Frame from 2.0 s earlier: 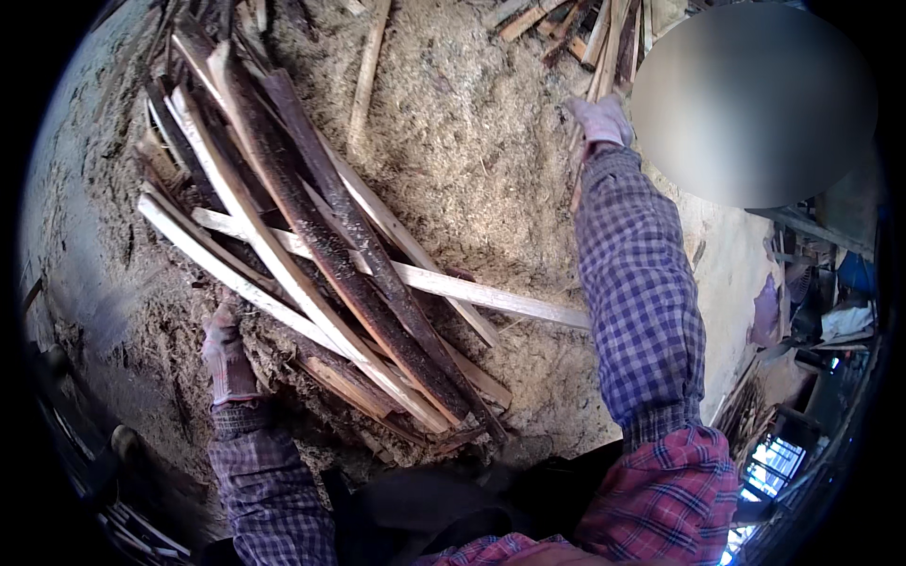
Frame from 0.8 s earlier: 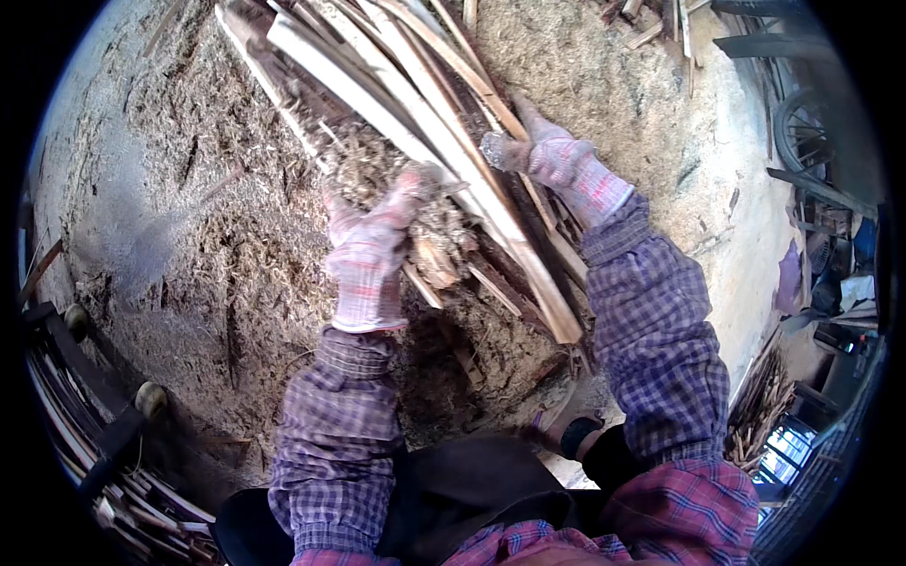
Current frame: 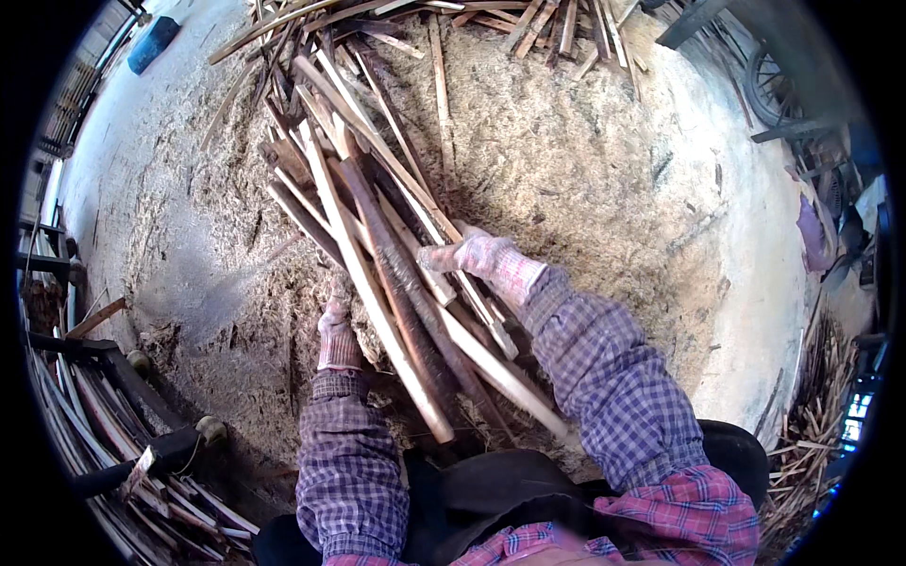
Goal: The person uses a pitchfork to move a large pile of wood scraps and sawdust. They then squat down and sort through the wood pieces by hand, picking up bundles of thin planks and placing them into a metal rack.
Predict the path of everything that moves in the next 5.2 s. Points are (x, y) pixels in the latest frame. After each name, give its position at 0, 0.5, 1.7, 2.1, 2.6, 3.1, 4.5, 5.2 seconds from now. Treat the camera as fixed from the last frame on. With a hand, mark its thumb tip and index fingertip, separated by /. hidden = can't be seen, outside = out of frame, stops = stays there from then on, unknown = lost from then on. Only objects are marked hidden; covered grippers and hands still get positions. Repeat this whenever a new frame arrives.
large bundle of wood strips: (389, 255) (433, 244) (454, 247) (450, 273) (430, 271) (432, 322) (324, 181) hidden
left hand: (332, 288)/(356, 289) (366, 292)/(376, 274) (381, 304)/(396, 291) (383, 319)/(390, 301) (373, 330)/(384, 310) (372, 354)/(388, 335) (174, 494)/(245, 485) unknown
right hand: (454, 213)/(430, 222) (499, 236)/(507, 231) (517, 271)/(484, 248) (492, 277)/(457, 264) (482, 275)/(458, 279) (506, 312)/(463, 313) unknown

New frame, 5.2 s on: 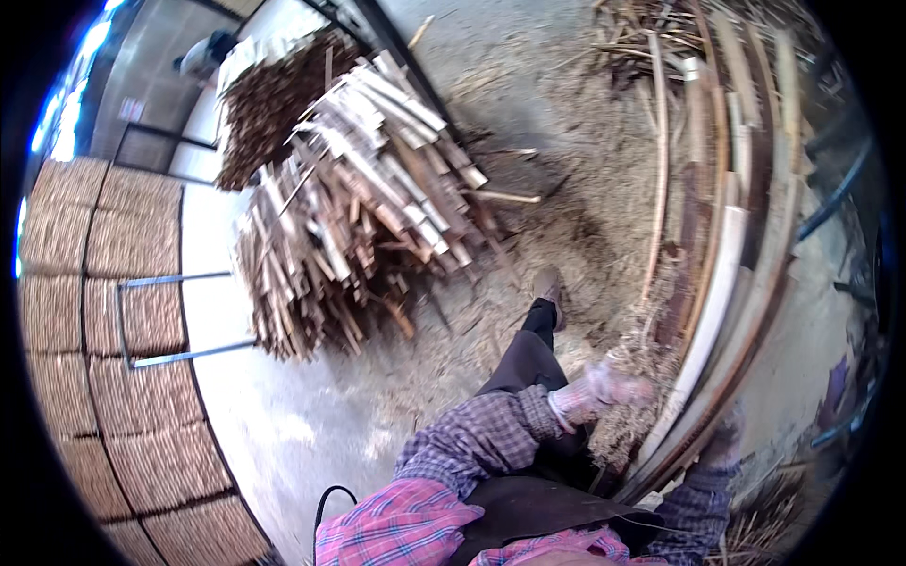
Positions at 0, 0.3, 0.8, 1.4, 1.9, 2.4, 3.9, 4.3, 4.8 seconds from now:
large bundle of wood strips: (715, 262) (643, 220) (300, 323) (326, 203) (340, 197) (339, 197) hidden hidden hidden
left hand: (630, 365)/(645, 372) (505, 409)/(546, 390) (312, 400)/(324, 384) (301, 236)/(308, 226) (320, 208)/(316, 211) (341, 326)/(335, 318) (582, 161)/(558, 179) (623, 109)/(613, 124) (653, 74)/(632, 72)
right hand: (735, 419)/(726, 387) (701, 398)/(681, 386) (296, 352)/(307, 321) (292, 180)/(317, 162) (318, 178)/(332, 152) (472, 387)/(499, 388) (716, 227)/(716, 252) (706, 109)/(706, 111) (656, 55)/(660, 42)

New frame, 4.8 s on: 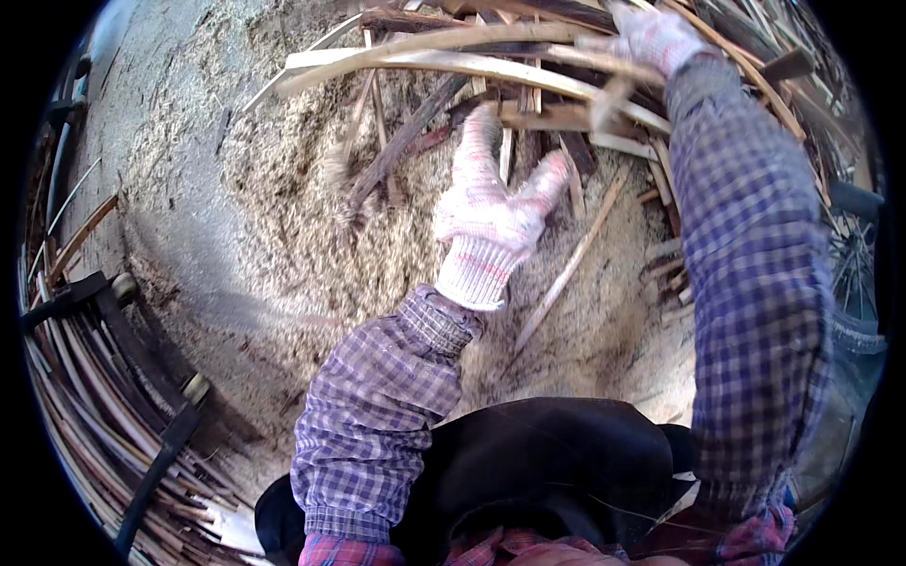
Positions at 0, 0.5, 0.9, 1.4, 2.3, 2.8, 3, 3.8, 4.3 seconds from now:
bundle of thin wood planks: hidden hidden hidden hidden hidden hidden hidden (518, 296) (470, 319)
handful of long wood slats: hidden (490, 67) (484, 51) (512, 174) (590, 248) (797, 333) (819, 297) (751, 225) (778, 247)
left hand: (563, 169)/(483, 122) (530, 88)/(451, 64) (547, 78)/(503, 97) (560, 232)/(559, 209) (405, 181)/(414, 162) (413, 165)/(412, 136) (394, 202)/(370, 146) (480, 258)/(490, 236) (443, 287)/(442, 249)
right hand: (591, 49)/(616, 7) (580, 136)/(617, 46) (600, 110)/(629, 59) (648, 238)/(666, 194) (670, 359)/(690, 310) (721, 377)/(731, 369) (776, 306)/(792, 298) (726, 290)/(738, 282) (732, 262)/(765, 269)

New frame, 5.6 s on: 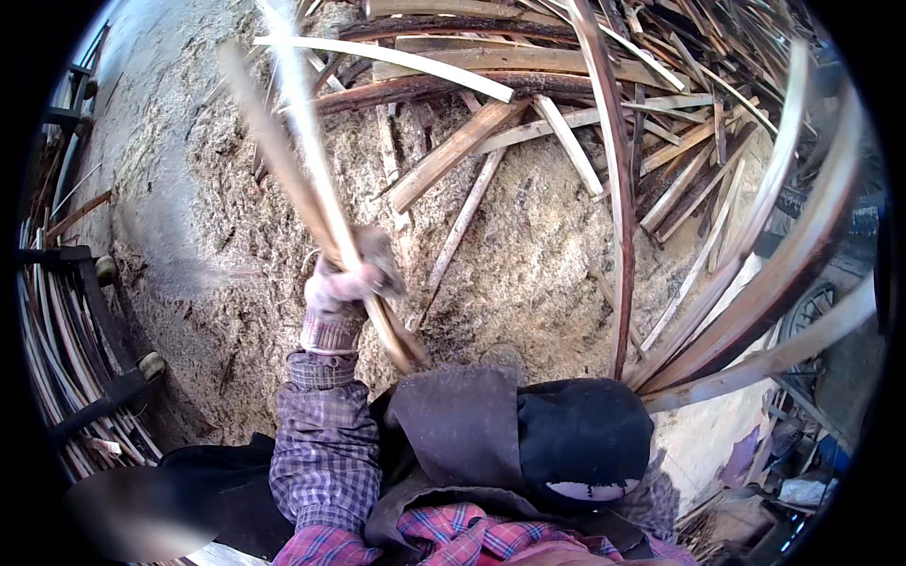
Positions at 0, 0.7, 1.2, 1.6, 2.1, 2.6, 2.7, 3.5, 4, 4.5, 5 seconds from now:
bundle of thin wood planks: (326, 219) (312, 234) (328, 258) (328, 221) (318, 218) (322, 212) (326, 207) (329, 226) (337, 209) (316, 226) (337, 200)
handful of long wood slats: (736, 283) (296, 189) hidden hidden hidden hidden hidden hidden hidden hidden hidden
handful of thin wood sticks: hidden hidden (391, 77) (715, 315) (696, 268) (651, 321) (648, 324) (743, 285) (696, 267) (733, 249) (321, 164)
left hand: (376, 255)/(384, 229) (328, 258)/(343, 249) (324, 267)/(340, 248) (319, 222)/(330, 206) (313, 221)/(324, 206) (313, 214)/(323, 199) (318, 214)/(329, 199) (331, 216)/(343, 203) (336, 216)/(348, 204) (328, 224)/(337, 211) (331, 221)/(345, 212)
right hand: (604, 373)/(604, 346) (362, 317)/(389, 249) (504, 114)/(498, 97) (667, 360)/(672, 360) (680, 300)/(685, 298) (647, 392)/(667, 384) (646, 400)/(659, 393) (678, 318)/(681, 323) (656, 318)/(664, 327) (613, 332)/(626, 307) (373, 277)/(413, 220)

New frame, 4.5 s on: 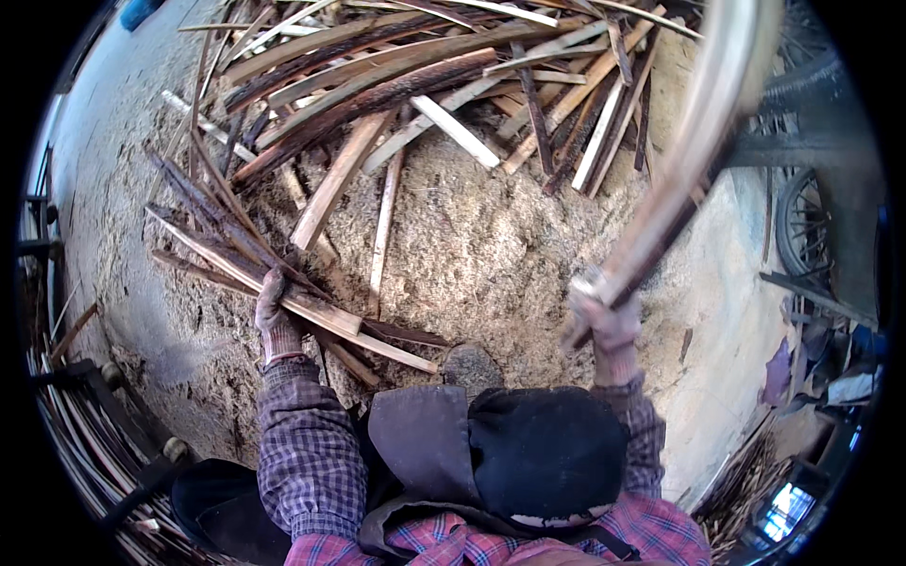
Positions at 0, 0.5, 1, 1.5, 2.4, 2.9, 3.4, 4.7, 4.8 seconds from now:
bundle of thin wood planks: (269, 280) (277, 252) (278, 277) (271, 276) (274, 267) (281, 258) (282, 262) (300, 267) (295, 269)
handful of thin wood sticks: (679, 170) (251, 225) hidden hidden hidden hidden hidden hidden hidden
handful of dark wood slats: (602, 127) (602, 127) (622, 100) (612, 96) (600, 99) (631, 147) (625, 237) hidden hidden
right hand: (572, 300)/(583, 270) (323, 312)/(349, 249) (588, 116)/(648, 138) (549, 113)/(616, 116) (572, 118)/(627, 138) (600, 220)/(646, 215) (602, 314)/(623, 309) (451, 101)/(434, 39) (448, 97)/(433, 45)

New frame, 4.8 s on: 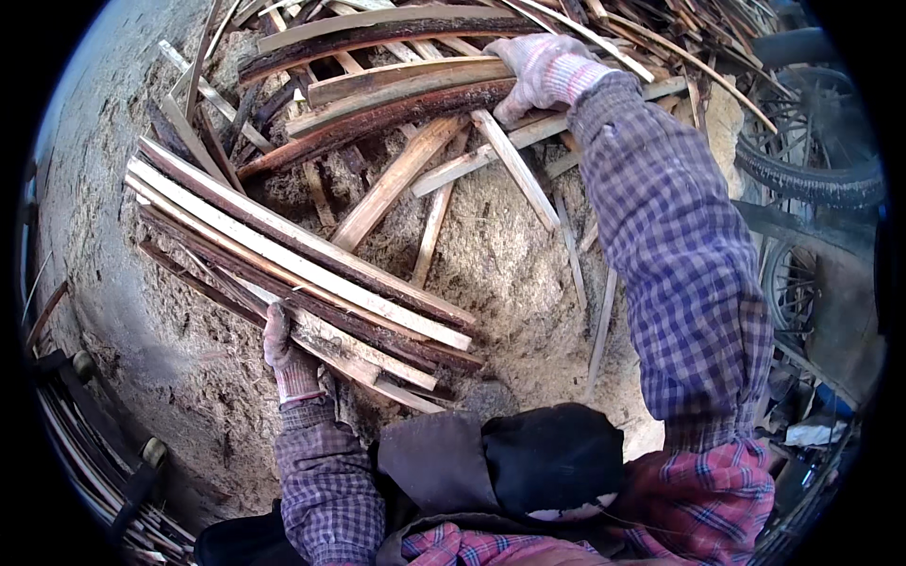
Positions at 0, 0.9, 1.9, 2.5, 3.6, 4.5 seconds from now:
bundle of thin wood planks: (297, 283) (289, 288) (302, 276) (311, 270) (312, 269) (301, 269)
wide bark-edged wood planks: (403, 102) (319, 227) (372, 267) stops
handful of narrow wood strips: hidden hidden (609, 361) (647, 168) (682, 169) (330, 138)
left hand: (271, 307)/(289, 286) (271, 305)/(293, 285) (261, 300)/(277, 279) (263, 299)/(277, 278) (267, 304)/(281, 282) (270, 293)/(286, 267)
right hand: (511, 117)/(499, 48) (402, 305)/(421, 225) (613, 432)/(625, 427) (611, 246)/(630, 244) (636, 239)/(655, 242) (402, 279)/(448, 203)

